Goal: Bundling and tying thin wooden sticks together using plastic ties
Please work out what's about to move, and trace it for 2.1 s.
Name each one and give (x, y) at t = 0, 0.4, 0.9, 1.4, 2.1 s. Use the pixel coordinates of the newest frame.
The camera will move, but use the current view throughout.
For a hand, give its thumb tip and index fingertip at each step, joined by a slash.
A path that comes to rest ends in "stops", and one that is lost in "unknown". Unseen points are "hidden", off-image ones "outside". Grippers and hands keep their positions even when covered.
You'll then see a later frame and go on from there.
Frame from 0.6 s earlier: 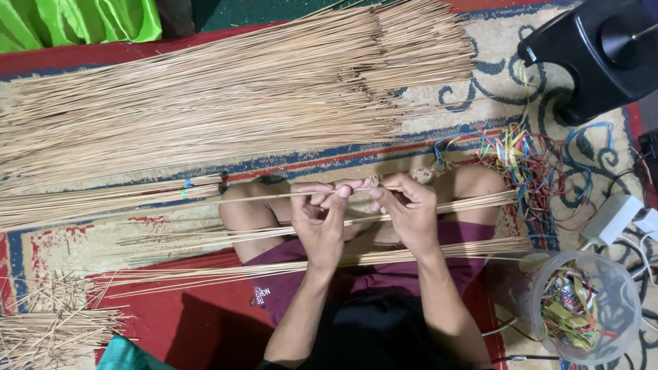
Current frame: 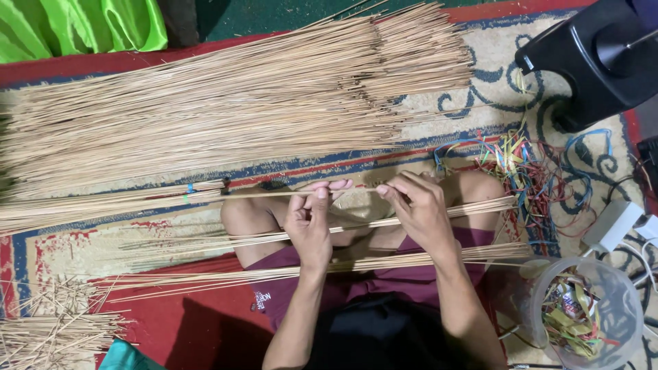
single thin wooden stick: (252, 195) (287, 197) (342, 212) hidden hidden
small bunch of thin wooden sticks: (314, 232) (314, 232) (314, 232) (309, 218) (305, 223)
left hand: (327, 189)/(331, 183) (240, 196)/(236, 184) (336, 210)/(326, 185) (373, 225)/(364, 220) (377, 220)/(366, 223)
right hand: (380, 186)/(386, 193) (419, 189)/(442, 202) (447, 209)/(464, 211) (408, 206)/(418, 204) (453, 177)/(445, 176)

